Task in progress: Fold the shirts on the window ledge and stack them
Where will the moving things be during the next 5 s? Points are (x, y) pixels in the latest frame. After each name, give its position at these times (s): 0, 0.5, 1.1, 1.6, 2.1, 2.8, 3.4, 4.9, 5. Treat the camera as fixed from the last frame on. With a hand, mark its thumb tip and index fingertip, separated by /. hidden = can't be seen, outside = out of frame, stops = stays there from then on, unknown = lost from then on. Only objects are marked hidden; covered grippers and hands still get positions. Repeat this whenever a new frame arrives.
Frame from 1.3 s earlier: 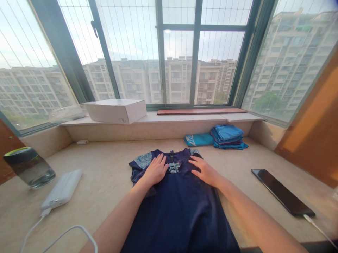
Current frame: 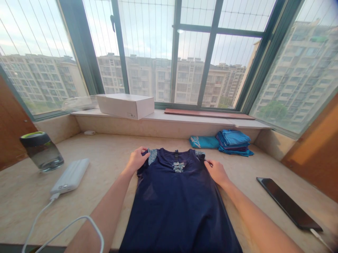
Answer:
navy shirt with patterned sleeves: (178, 202) (179, 204) (179, 204) (179, 204) (179, 204) (181, 203) (185, 207) (188, 190) (190, 195)
left hand: (149, 153)/(148, 151) (155, 153)/(152, 146) (171, 168)/(171, 163) (165, 161)/(167, 157) (167, 155)/(167, 154) (173, 171)/(174, 174) (179, 188)/(189, 179) unknown
right hand: (206, 161)/(203, 164) (196, 167)/(190, 161) (191, 172)/(186, 164) (191, 157)/(188, 156) (188, 166)/(187, 160) (193, 164)/(191, 159) (194, 165)/(192, 161) (206, 127)/(206, 126) (207, 137)/(207, 134)

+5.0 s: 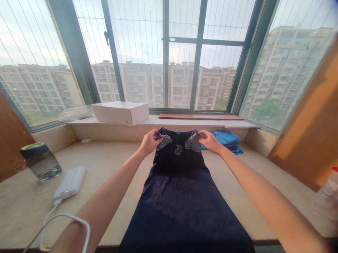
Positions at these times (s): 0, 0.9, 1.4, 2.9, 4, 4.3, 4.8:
navy shirt with patterned sleeves: (181, 193) (184, 205) (182, 199) (178, 186) (178, 192) (179, 196) (177, 197)
left hand: (162, 141)/(160, 136) (161, 169)/(165, 163) (156, 155)/(157, 156) (157, 207)/(157, 206) (144, 196)/(155, 194) (144, 201)/(149, 203) (164, 198)/(169, 185)
right hand: (196, 139)/(196, 137) (200, 173)/(197, 172) (200, 157)/(198, 156) (202, 199)/(203, 200) (210, 199)/(202, 196) (217, 200)/(210, 200) (188, 189)/(184, 177)

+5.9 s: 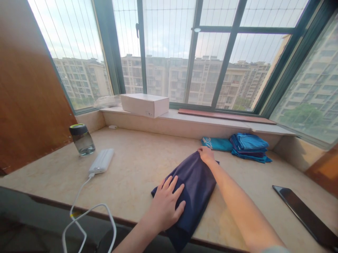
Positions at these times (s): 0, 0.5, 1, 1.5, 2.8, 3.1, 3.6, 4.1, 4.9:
navy shirt with patterned sleeves: (191, 190) (194, 193) (198, 203) (211, 205) (210, 172) (209, 171) (205, 163) (207, 161) (224, 140)
left hand: (184, 204)/(185, 186) (195, 221)/(191, 195) (184, 243)/(196, 235) (193, 201)/(201, 194) (202, 190)/(204, 165) (199, 164)/(197, 159) (201, 167)/(194, 157) (197, 163)/(193, 162) (194, 161)/(196, 169)
right hand: (199, 150)/(197, 151) (190, 181)/(184, 173) outside/(208, 240) (228, 212)/(217, 203) (213, 171)/(207, 168) (224, 155)/(207, 160) (212, 165)/(207, 161) (213, 158)/(210, 155) (208, 140)/(205, 139)

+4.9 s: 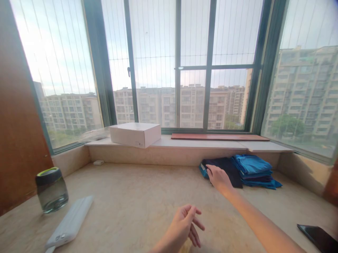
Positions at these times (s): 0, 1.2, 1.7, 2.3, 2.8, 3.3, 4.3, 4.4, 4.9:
royal blue shirt: (252, 164) (252, 164) (252, 164) (252, 164) (252, 164) (254, 164) (196, 220) (191, 217) (205, 223)
left hand: (195, 204)/(199, 214) (201, 213)/(200, 219) (202, 213)/(201, 219) (191, 200)/(195, 204) (177, 190)/(184, 195) (185, 195)/(188, 197) (186, 195)/(191, 195) (183, 192)/(188, 194) (215, 234)/(212, 220)

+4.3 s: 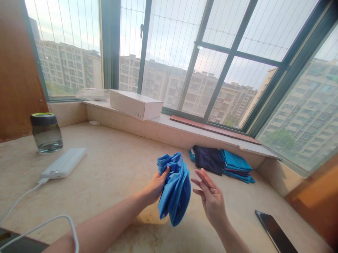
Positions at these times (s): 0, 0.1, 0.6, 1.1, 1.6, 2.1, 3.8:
royal blue shirt: (175, 187) (171, 184) (183, 189) (189, 173) (174, 196) (197, 197) (149, 141)
left hand: (172, 166)/(175, 168) (169, 164)/(173, 167) (189, 199)/(189, 190) (175, 169)/(179, 168) (173, 170)/(179, 179) (171, 168)/(168, 173) (145, 141)/(140, 142)
right hand: (202, 182)/(201, 170) (202, 182)/(200, 171) (190, 191)/(185, 194) (219, 176)/(213, 176) (189, 194)/(191, 178) (214, 181)/(211, 177) (199, 182)/(195, 177)

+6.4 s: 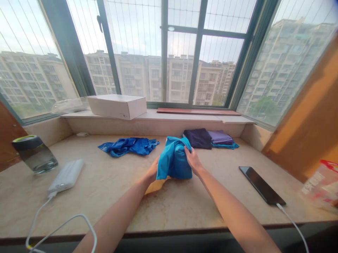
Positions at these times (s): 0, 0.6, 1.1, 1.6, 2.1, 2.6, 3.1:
teal shirt with white print: (175, 159) (172, 160) (170, 159) (175, 159) (177, 166) (174, 168) (172, 165)
left hand: (170, 158)/(172, 156) (161, 150)/(163, 153) (165, 154)/(167, 153) (144, 144)/(135, 137) (178, 178)/(175, 157) (169, 153)/(168, 160) (177, 162)/(172, 168)
right hand: (185, 146)/(183, 146) (185, 152)/(182, 153) (179, 163)/(177, 161) (204, 147)/(203, 147) (191, 150)/(188, 156) (183, 160)/(180, 157) (192, 147)/(180, 151)

